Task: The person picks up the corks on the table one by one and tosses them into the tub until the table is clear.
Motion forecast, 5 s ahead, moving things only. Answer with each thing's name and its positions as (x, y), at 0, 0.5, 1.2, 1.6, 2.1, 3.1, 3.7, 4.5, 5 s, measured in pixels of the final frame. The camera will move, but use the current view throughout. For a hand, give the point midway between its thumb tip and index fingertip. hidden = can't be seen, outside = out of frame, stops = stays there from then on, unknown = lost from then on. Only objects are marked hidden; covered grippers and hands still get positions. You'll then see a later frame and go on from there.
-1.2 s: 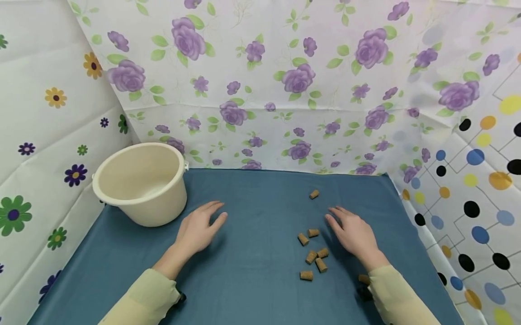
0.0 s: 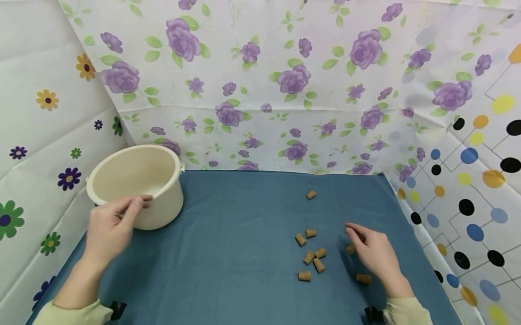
cream plastic tub: (137, 186) (137, 186) (137, 186) (139, 186) (153, 193) (183, 207) (215, 213) (228, 216) (230, 217)
left hand: (146, 195) (108, 164) (96, 157) (99, 161) unknown

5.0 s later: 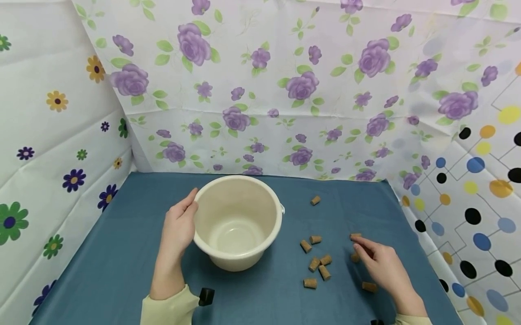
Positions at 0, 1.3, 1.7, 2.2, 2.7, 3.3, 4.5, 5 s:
brown cork: (370, 287) (370, 287) (370, 287) (370, 287) (370, 287) (370, 287) (363, 275) (342, 250)
right hand: (345, 237) (344, 239) (350, 245) (354, 262) (357, 277) (362, 286) (354, 273) (336, 248)

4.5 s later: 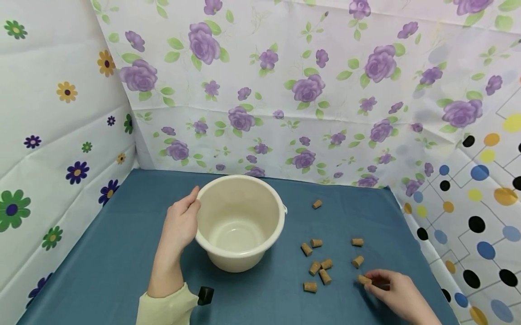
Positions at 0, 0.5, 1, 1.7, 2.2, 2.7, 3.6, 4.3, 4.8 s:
brown cork: (365, 281) (345, 254) (334, 232) (302, 216) (298, 214) (292, 211) (257, 210) (249, 216) (247, 217)
right hand: (355, 278) (338, 252) (327, 233) (299, 218) (293, 215) (288, 211) (257, 211) (247, 217) (246, 218)

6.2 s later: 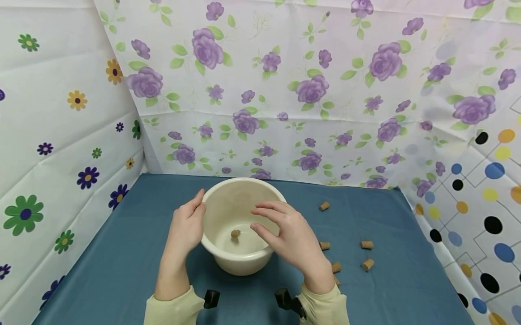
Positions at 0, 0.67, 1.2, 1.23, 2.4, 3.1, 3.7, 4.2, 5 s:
right hand: (249, 218) (250, 218) (264, 218) (266, 218) (313, 248) (320, 271) (318, 287) (315, 292) (314, 293)

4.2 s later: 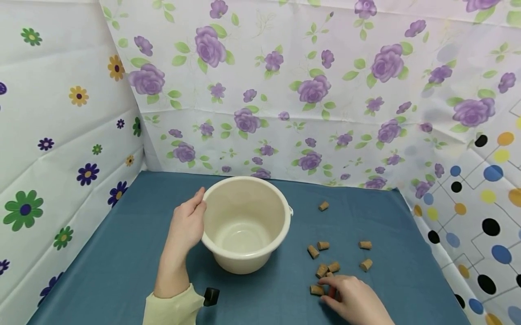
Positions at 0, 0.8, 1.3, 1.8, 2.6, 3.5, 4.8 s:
brown cork: (317, 290) (317, 290) (316, 292) (315, 293) (313, 293) (312, 288) (314, 269)
right hand: (314, 291) (313, 293) (312, 294) (310, 294) (308, 293) (306, 287) (308, 268)

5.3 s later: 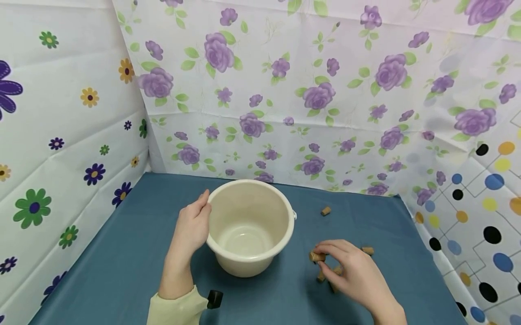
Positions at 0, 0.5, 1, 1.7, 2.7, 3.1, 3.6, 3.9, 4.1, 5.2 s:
brown cork: (317, 256) (308, 240) (296, 226) (289, 221) (274, 216) (266, 219) (265, 220) (261, 238) stops
right hand: (311, 256) (300, 239) (291, 227) (286, 224) (268, 219) (261, 222) (259, 222) (259, 221) (260, 222) (281, 233)

